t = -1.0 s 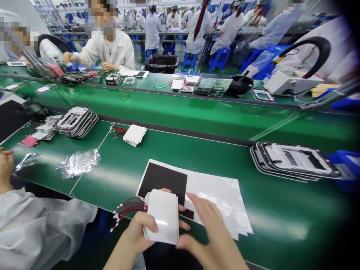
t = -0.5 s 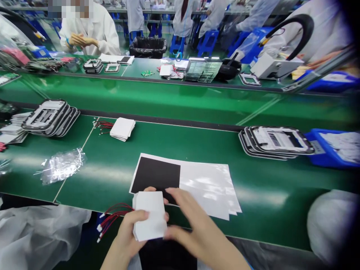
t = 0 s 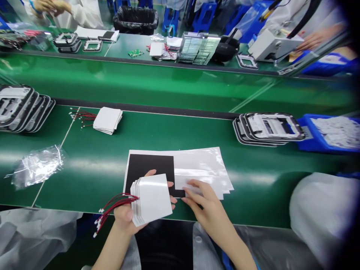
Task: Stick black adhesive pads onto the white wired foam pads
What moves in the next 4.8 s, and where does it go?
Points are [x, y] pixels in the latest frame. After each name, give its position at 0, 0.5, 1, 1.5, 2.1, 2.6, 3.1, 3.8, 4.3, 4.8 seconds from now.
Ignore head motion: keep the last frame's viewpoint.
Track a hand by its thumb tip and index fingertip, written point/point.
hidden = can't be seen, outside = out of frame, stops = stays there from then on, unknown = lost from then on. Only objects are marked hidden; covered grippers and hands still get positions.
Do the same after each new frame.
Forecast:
stack of white wired foam pads: [151, 200] [155, 191] [157, 195] [164, 238] [161, 237] [161, 236] [161, 234] [160, 233] hidden hidden
white wired foam pad: [154, 199] [157, 190] [158, 194] [167, 242] [165, 242] [165, 241] [164, 239] [163, 238] [164, 233] [164, 229]
black adhesive pad: [180, 194] [180, 194] [209, 193] [178, 232] [171, 229] [170, 226] [169, 225] [169, 224] [168, 222] [165, 210]
left hand: [134, 215]/[155, 172] [158, 189]/[153, 168] [158, 197]/[157, 170] [166, 268]/[170, 210] [166, 268]/[170, 213] [165, 265]/[168, 211] [168, 265]/[167, 211] [165, 258]/[169, 207] unknown
right hand: [187, 197]/[181, 190] [189, 191]/[185, 196] [211, 193]/[214, 198] [185, 220]/[205, 200] [178, 213]/[200, 201] [177, 214]/[201, 210] [177, 214]/[199, 211] [177, 212]/[194, 211] [174, 213]/[189, 213] [165, 203]/[173, 197]

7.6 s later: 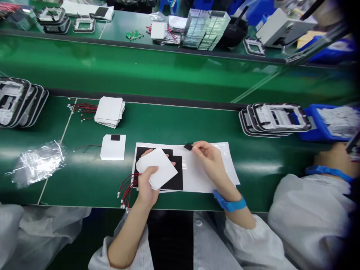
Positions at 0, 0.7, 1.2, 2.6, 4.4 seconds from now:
stack of white wired foam pads: [156, 169] [171, 219] [171, 219] [169, 217] hidden
white wired foam pad: [158, 168] [174, 222] [175, 224] [174, 222] [167, 129]
black adhesive pad: [188, 146] [183, 219] [179, 212] [177, 211] [177, 112]
left hand: [158, 168]/[152, 149] [180, 235]/[172, 191] [181, 235]/[174, 195] [178, 234]/[174, 195] unknown
right hand: [192, 148]/[193, 151] [190, 209]/[193, 210] [188, 202]/[213, 211] [185, 202]/[212, 216] [174, 115]/[173, 123]

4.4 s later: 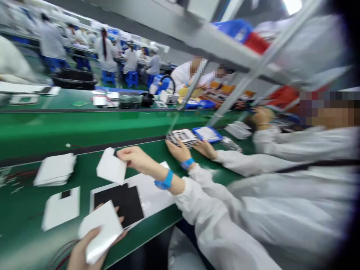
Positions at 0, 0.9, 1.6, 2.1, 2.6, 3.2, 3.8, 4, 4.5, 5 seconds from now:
stack of white wired foam pads: hidden [100, 228] [118, 207] [118, 209] [127, 221] [130, 229] [129, 229] [129, 229] stops
white wired foam pad: [112, 167] [63, 204] stops
white wired foam pad: hidden [102, 227] [119, 206] [119, 208] [129, 221] [134, 233] [134, 232] [133, 233] stops
black adhesive pad: [116, 154] [65, 193] stops
black adhesive pad: hidden hidden [133, 189] [135, 189] [148, 196] [137, 221] stops
right hand: [114, 156]/[116, 161] [74, 182]/[74, 180] [137, 185]/[135, 190] [139, 184]/[139, 188] [149, 190]/[152, 191] [140, 207]/[153, 186] [138, 208]/[152, 186] [139, 208]/[152, 187] [138, 209]/[152, 188] [138, 206]/[151, 190]

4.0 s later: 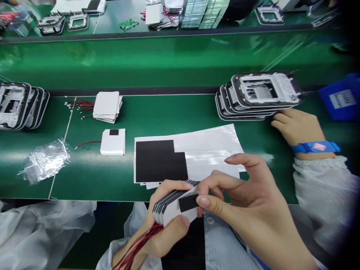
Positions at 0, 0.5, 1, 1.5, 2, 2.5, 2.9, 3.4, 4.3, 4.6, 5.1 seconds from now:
stack of white wired foam pads: [175, 207] [175, 206] [175, 206] [174, 199] [168, 196] [142, 177] [140, 176] [139, 178] [157, 167] stops
white wired foam pad: [180, 211] [180, 210] [180, 209] [178, 203] [171, 196] [114, 145] [111, 144] [114, 141] stops
white wired foam pad: hidden hidden hidden hidden hidden [143, 176] [142, 175] [140, 178] [158, 166] stops
black adhesive pad: [188, 202] [187, 201] [186, 200] [182, 192] [174, 178] [116, 132] stops
black adhesive pad: hidden hidden hidden hidden hidden hidden hidden hidden [181, 161] [183, 160] [196, 135]
left hand: [192, 217]/[189, 189] [190, 217]/[189, 187] [188, 218]/[189, 189] [186, 209]/[184, 183] [174, 197]/[170, 169] [138, 171]/[143, 153] [137, 170]/[142, 151] [136, 172]/[141, 151] [151, 164]/[149, 146] [153, 165]/[149, 144] [153, 168]/[148, 146]
right hand: [197, 192]/[226, 169] [196, 192]/[226, 170] [194, 186]/[222, 172] [190, 183]/[210, 174] [170, 174]/[170, 174] [119, 130]/[120, 132] [109, 133]/[114, 134] [174, 144]/[173, 147] [187, 155]/[188, 160] [187, 155]/[188, 157] [197, 139]/[198, 141]

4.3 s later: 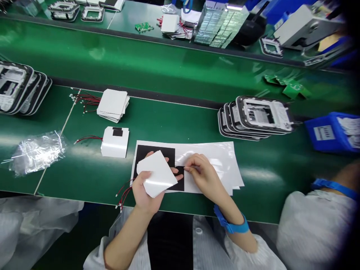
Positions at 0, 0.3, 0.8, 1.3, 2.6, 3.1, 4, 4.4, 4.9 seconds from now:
stack of white wired foam pads: [157, 173] [157, 174] [156, 175] [165, 211] [167, 225] [166, 226] [164, 198] [142, 188] [139, 178]
white wired foam pad: [158, 173] [158, 174] [157, 176] [168, 216] [172, 229] [171, 229] [167, 200] [160, 174] [121, 142]
white wired foam pad: hidden hidden hidden hidden hidden hidden hidden [143, 191] [140, 178]
black adhesive pad: [180, 170] [182, 170] [198, 148] [200, 212] [177, 219] [175, 217] [165, 183] [158, 160] [122, 130]
left hand: [152, 170]/[151, 151] [153, 171]/[151, 149] [153, 174]/[149, 151] [170, 211]/[171, 179] [167, 222]/[178, 198] [169, 225]/[180, 200] [160, 184]/[168, 173] [148, 179]/[144, 159] [140, 176]/[138, 152]
right hand: [187, 165]/[187, 170] [187, 165]/[188, 167] [199, 151]/[199, 152] [210, 197]/[212, 207] [187, 207]/[217, 202] [185, 205]/[212, 207] [166, 179]/[174, 170] [160, 155]/[168, 156] [125, 129]/[135, 134]

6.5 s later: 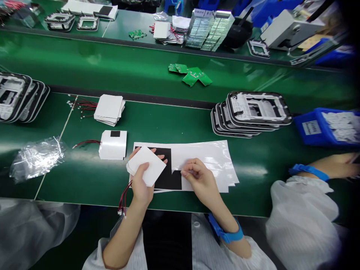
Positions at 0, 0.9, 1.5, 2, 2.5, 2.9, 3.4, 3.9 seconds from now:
stack of white wired foam pads: [146, 166] [168, 220] [166, 216] [166, 214] [166, 210] [166, 207] [161, 201] [134, 189]
white wired foam pad: [148, 166] [170, 223] [169, 220] [169, 218] [169, 214] [169, 211] [164, 202] [143, 152]
black adhesive pad: [177, 173] [181, 212] [178, 209] [176, 207] [174, 203] [173, 200] [166, 187] [150, 140]
left hand: [149, 162]/[140, 148] [174, 218]/[182, 191] [171, 211]/[179, 191] [173, 210]/[179, 191] [176, 206]/[179, 191] [175, 202]/[177, 187] [169, 199]/[167, 176] [139, 185]/[138, 162]
right hand: [183, 168]/[183, 171] [191, 204]/[220, 184] [185, 200]/[211, 184] [184, 198]/[210, 187] [184, 195]/[205, 189] [183, 191]/[196, 189] [165, 184]/[168, 172] [144, 138]/[149, 145]

